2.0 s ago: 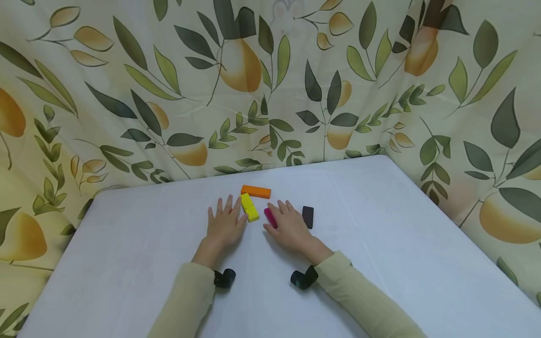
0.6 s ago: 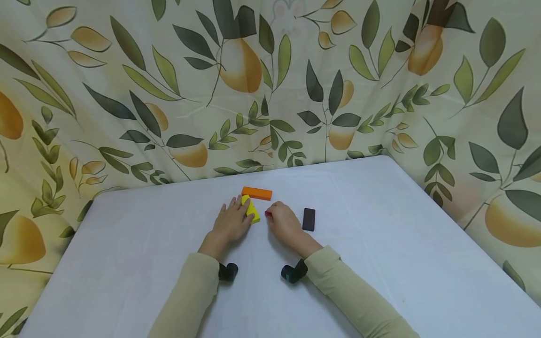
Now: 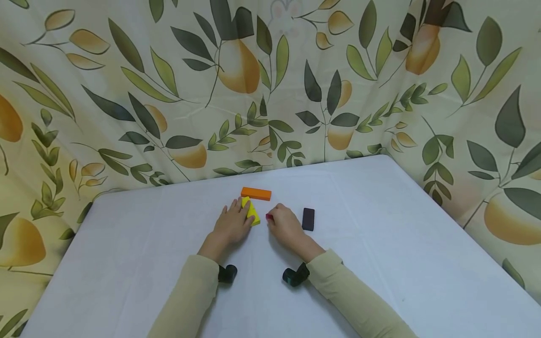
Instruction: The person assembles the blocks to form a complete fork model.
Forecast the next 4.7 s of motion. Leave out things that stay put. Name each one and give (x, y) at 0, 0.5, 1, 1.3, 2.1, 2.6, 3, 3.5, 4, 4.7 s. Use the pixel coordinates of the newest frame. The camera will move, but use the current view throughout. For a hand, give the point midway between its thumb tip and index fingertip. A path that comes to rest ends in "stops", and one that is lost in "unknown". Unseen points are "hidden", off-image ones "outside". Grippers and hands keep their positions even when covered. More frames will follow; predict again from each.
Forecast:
yellow block: (251, 211) (252, 213) (254, 215) (254, 216) (256, 219) hidden hidden hidden hidden (267, 222)
magenta block: (272, 222) (273, 224) (274, 230) (274, 232) (275, 236) (276, 240) (277, 245) (277, 246) (278, 248) (277, 251)
right hand: (277, 219) (277, 221) (278, 227) (279, 229) (278, 234) (279, 237) (279, 241) (281, 243) (281, 245) (280, 249)

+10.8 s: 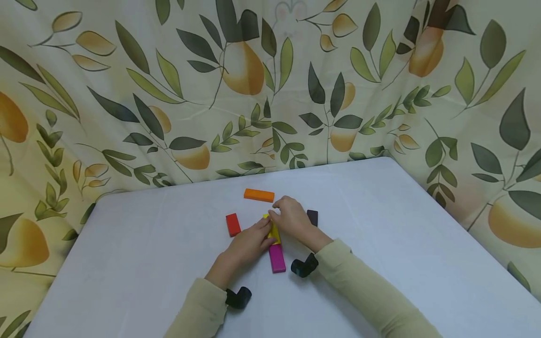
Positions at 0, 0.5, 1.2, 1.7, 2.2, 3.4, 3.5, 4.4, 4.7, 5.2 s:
orange block: (260, 195) (260, 195) (259, 195) (258, 195) (259, 197) (261, 204) (262, 205) (264, 208) stops
right hand: (281, 211) (282, 204) (278, 199) (276, 198) (277, 199) (280, 206) (280, 206) (283, 209) stops

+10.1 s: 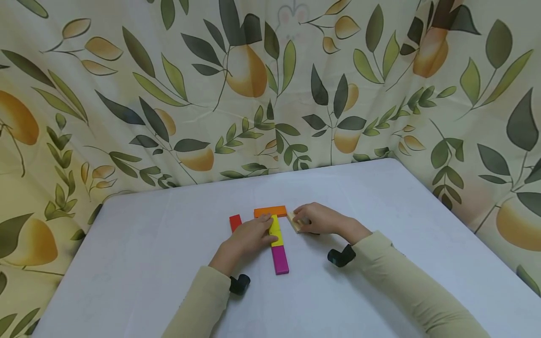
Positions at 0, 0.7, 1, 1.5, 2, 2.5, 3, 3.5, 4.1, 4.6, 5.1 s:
cream wooden block: (296, 222) (296, 221) (297, 221) (298, 218) (297, 216) (295, 214) (294, 212) (293, 210) (292, 205) stops
right hand: (305, 226) (306, 226) (307, 225) (306, 223) (305, 221) (304, 219) (304, 217) (302, 214) (302, 211) stops

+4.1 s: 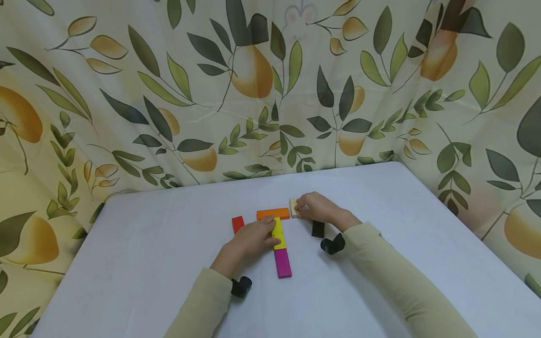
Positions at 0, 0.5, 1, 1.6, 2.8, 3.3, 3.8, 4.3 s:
cream wooden block: (296, 207) (296, 207) (296, 205) (294, 204) (290, 199) stops
right hand: (305, 213) (305, 211) (305, 210) (303, 208) (299, 204) stops

